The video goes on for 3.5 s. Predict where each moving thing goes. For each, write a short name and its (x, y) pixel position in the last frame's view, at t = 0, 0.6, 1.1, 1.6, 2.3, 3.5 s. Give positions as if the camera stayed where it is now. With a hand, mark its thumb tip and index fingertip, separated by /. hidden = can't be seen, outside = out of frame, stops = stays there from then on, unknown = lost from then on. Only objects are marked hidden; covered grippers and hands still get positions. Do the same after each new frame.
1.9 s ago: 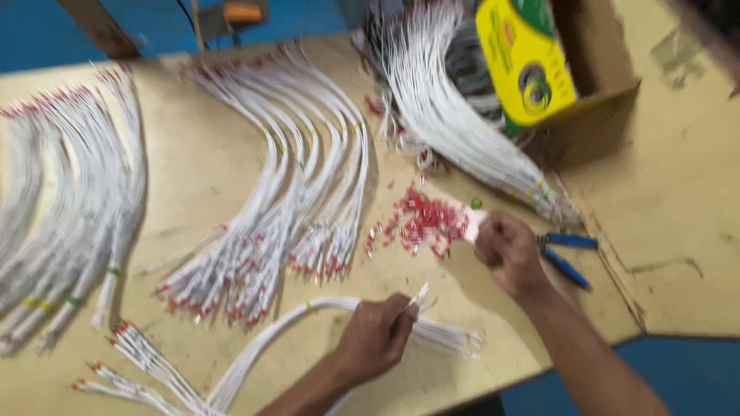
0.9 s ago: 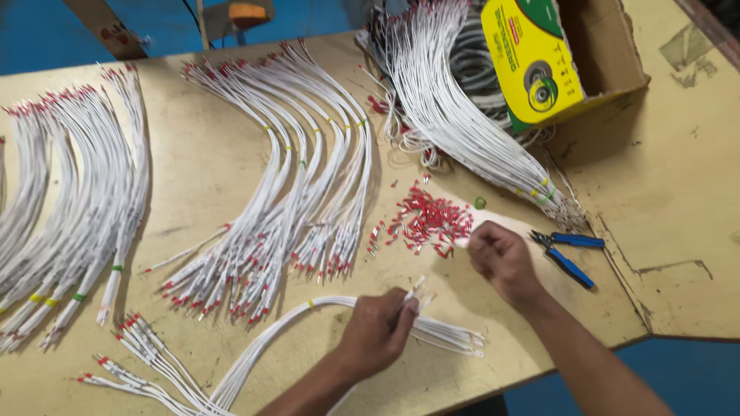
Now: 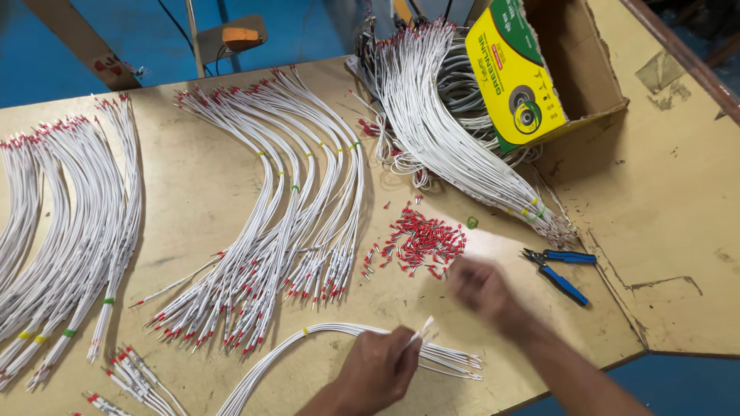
bundle of white wires with red tips and yellow tape: (419, 333) (418, 326) (424, 335) (425, 357) (421, 335) (425, 342)
left hand: (418, 344)/(409, 347) (416, 331)/(414, 346) (422, 338)/(411, 348) (419, 362)/(407, 370) (419, 336)/(415, 355) (421, 346)/(408, 355)
right hand: (450, 286)/(460, 293) (442, 296)/(429, 301) (428, 322)/(438, 328) (461, 280)/(465, 292) (432, 324)/(432, 322) (435, 332)/(442, 330)

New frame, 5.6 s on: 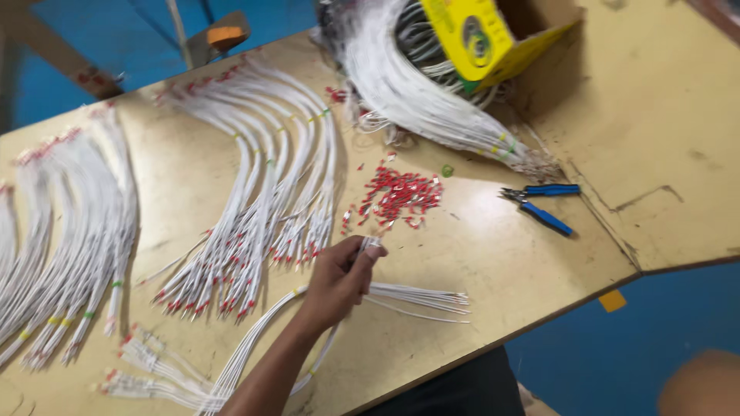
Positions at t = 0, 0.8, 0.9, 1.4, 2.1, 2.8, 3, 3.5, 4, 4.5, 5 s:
bundle of white wires with red tips and yellow tape: (368, 246) (396, 239) (398, 237) (399, 231) (403, 238) (391, 245) (388, 248) stops
small red wire ferrule: hidden hidden hidden hidden hidden (424, 200) (418, 221) (410, 225) (408, 234) (409, 236) (406, 245)
left hand: (376, 249)/(384, 259) (401, 244)/(401, 261) (403, 243)/(402, 260) (405, 238)/(408, 250) (405, 252)/(409, 244) (396, 258)/(400, 251) (395, 261)/(396, 255) stops
right hand: (442, 390)/(398, 381) (413, 247)/(413, 244) (418, 245)/(417, 243) (542, 31)/(548, 7) (444, 222)/(454, 216) (427, 202)/(433, 200) (423, 219)/(422, 212) (417, 221)/(411, 218) (419, 230)/(412, 225) (418, 230)/(412, 226) (412, 240)/(407, 234)

